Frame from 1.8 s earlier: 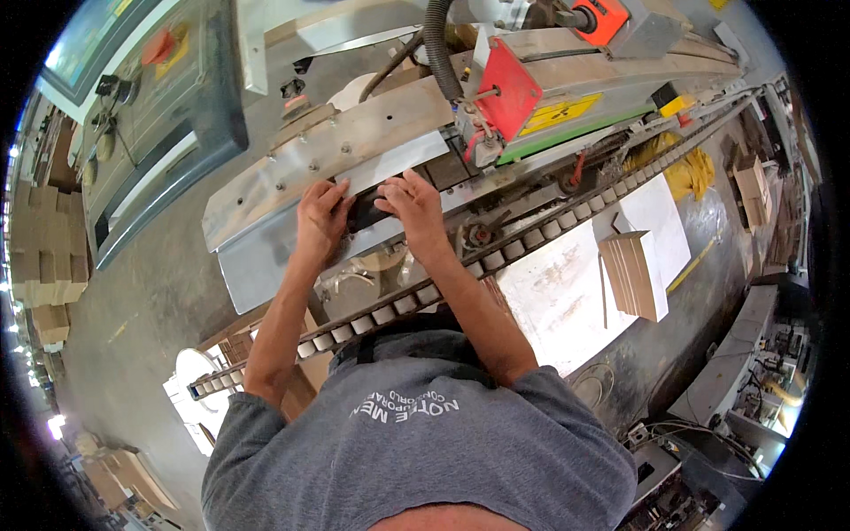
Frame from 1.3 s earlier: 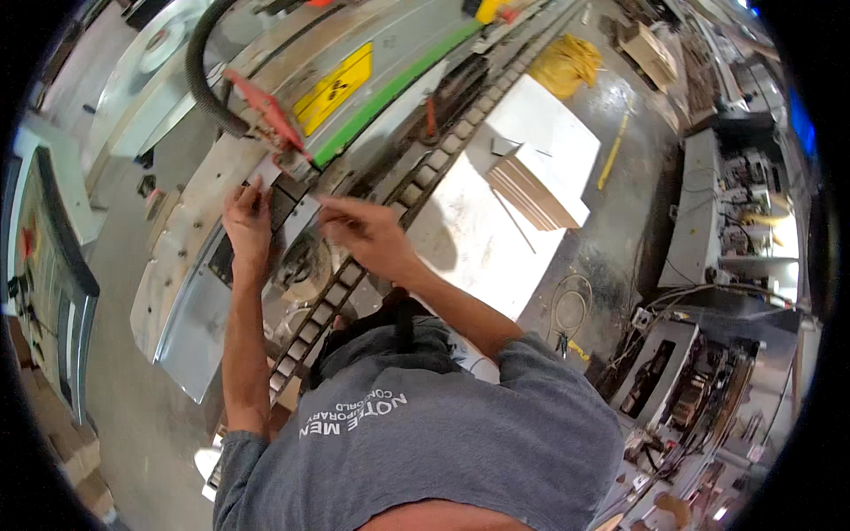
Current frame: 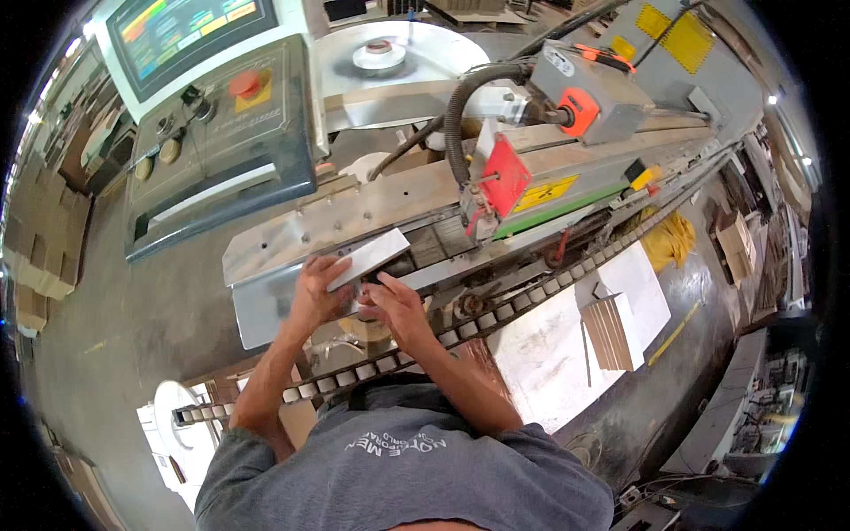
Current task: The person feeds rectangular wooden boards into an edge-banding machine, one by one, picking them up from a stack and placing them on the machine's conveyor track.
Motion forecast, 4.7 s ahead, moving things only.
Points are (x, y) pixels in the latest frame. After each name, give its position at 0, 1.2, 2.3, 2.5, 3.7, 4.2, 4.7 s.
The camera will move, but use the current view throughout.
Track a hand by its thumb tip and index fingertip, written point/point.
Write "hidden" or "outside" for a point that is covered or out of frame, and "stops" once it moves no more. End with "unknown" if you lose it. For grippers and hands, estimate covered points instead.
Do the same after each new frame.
white-faced wooden board: (367, 259) (392, 236) hidden hidden hidden hidden hidden
white-faced wooden board: (628, 331) (628, 331) (624, 321) (629, 317) (345, 252) (375, 242) (438, 221)
left hand: (350, 289)/(349, 260) (355, 264)/(352, 249) (424, 252)/(422, 236) (426, 267)/(428, 252) (313, 285)/(306, 264) (341, 268)/(338, 254) (409, 246)/(406, 234)
right hand: (378, 286)/(380, 275) (390, 252)/(396, 249) (612, 326)/(630, 311) (617, 324)/(635, 312) (340, 272)/(346, 276) (363, 267)/(374, 272) (437, 244)/(433, 246)

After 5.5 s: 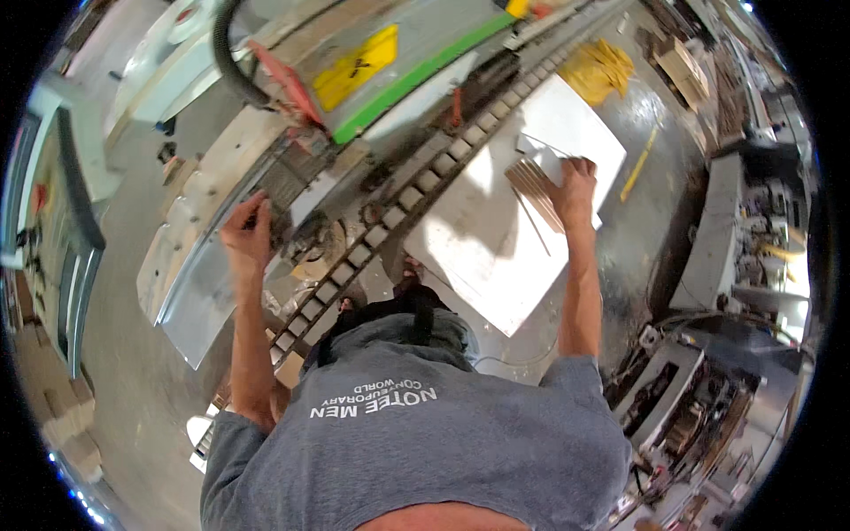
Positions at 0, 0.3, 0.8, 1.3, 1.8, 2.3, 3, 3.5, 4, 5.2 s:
white-faced wooden board: (555, 173) (465, 207) (225, 236) (218, 233) (229, 215) (273, 165) hidden hidden hidden hidden
white-faced wooden board: hidden hidden (563, 196) (563, 196) (563, 196) (563, 196) (554, 179) (352, 208) (222, 236) (259, 178)
left hand: (269, 205)/(266, 193) (346, 259)/(323, 209) (238, 264)/(215, 243) (218, 269)/(202, 256) (229, 252)/(216, 239) (272, 198)/(261, 186) (283, 192)/(278, 178) (351, 276)/(330, 221) (227, 268)/(208, 253) (250, 220)/(240, 207)
right hand: (550, 182)/(565, 161) (483, 193)/(491, 172) (252, 259)/(257, 238) (233, 251)/(248, 226) (241, 234)/(261, 233) (293, 192)/(297, 175) (549, 194)/(563, 172) (382, 207)/(371, 193) (240, 253)/(255, 224) (274, 196)/(279, 193)

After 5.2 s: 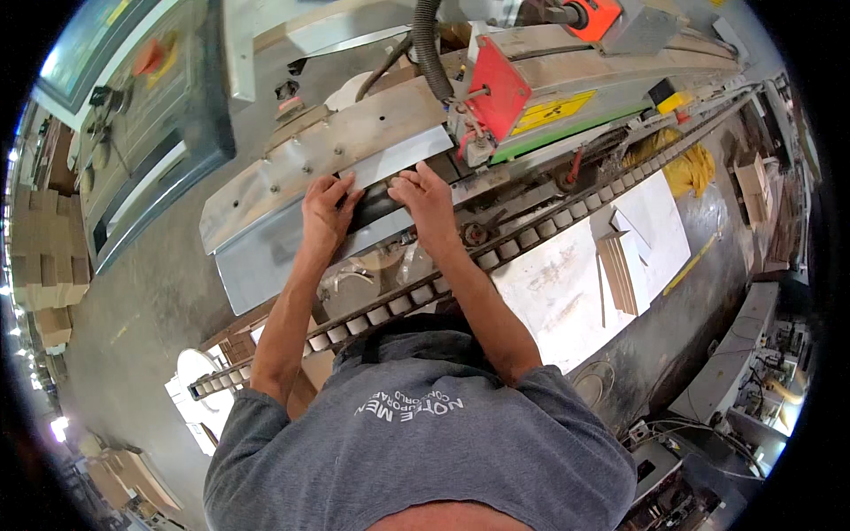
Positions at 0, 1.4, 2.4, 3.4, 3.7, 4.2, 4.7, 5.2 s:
white-faced wooden board: (635, 272) (497, 227) (337, 191) (438, 144) hidden hidden hidden hidden
white-faced wooden board: hidden (630, 273) (630, 273) (630, 273) (624, 252) (605, 261) (339, 197) (328, 192)
left hand: (357, 193)/(352, 176) (458, 287)/(459, 237) (313, 220)/(304, 204) (425, 154)/(423, 137) (414, 175)/(414, 158) (474, 265)/(472, 218) (326, 231)/(318, 204) (301, 228)/(289, 210)
right hand: (398, 181)/(400, 179) (506, 240)/(502, 229) (334, 217)/(346, 202) (501, 232)/(505, 205) (612, 258)/(634, 241) (604, 269)/(610, 251) (351, 237)/(356, 216) (332, 218)/(358, 192)

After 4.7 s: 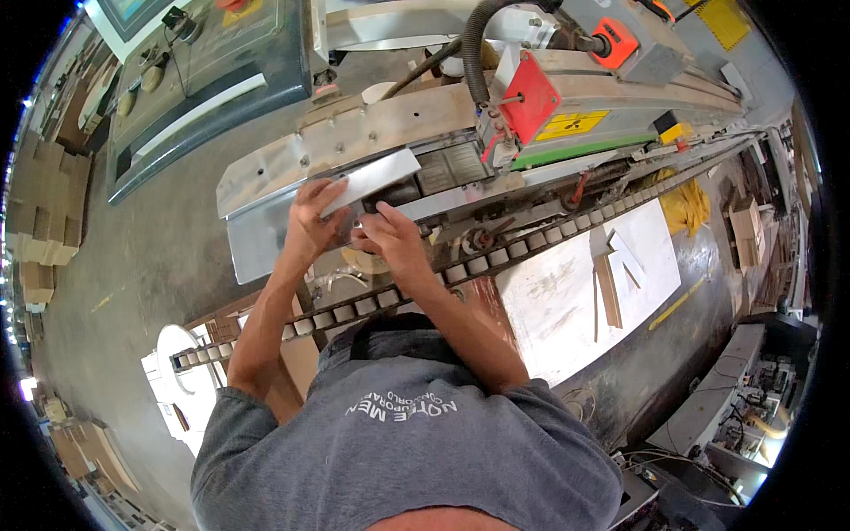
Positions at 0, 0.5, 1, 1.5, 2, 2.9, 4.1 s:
white-faced wooden board: (368, 179) (355, 176) (383, 166) (451, 150) hidden hidden hidden
white-faced wooden board: (622, 288) (622, 288) (622, 288) (622, 288) (614, 273) (392, 192) (419, 154)
left hand: (346, 213)/(345, 184) (320, 208)/(312, 188) (342, 197)/(336, 178) (418, 176)/(415, 161) (438, 162)/(436, 144) (391, 211)/(386, 186) (384, 184)/(379, 168)
right hand: (373, 220)/(377, 203) (354, 201)/(379, 184) (378, 190)/(386, 183) (458, 183)/(457, 171) (600, 278)/(624, 266) (433, 211)/(425, 199) (432, 169)/(430, 164)

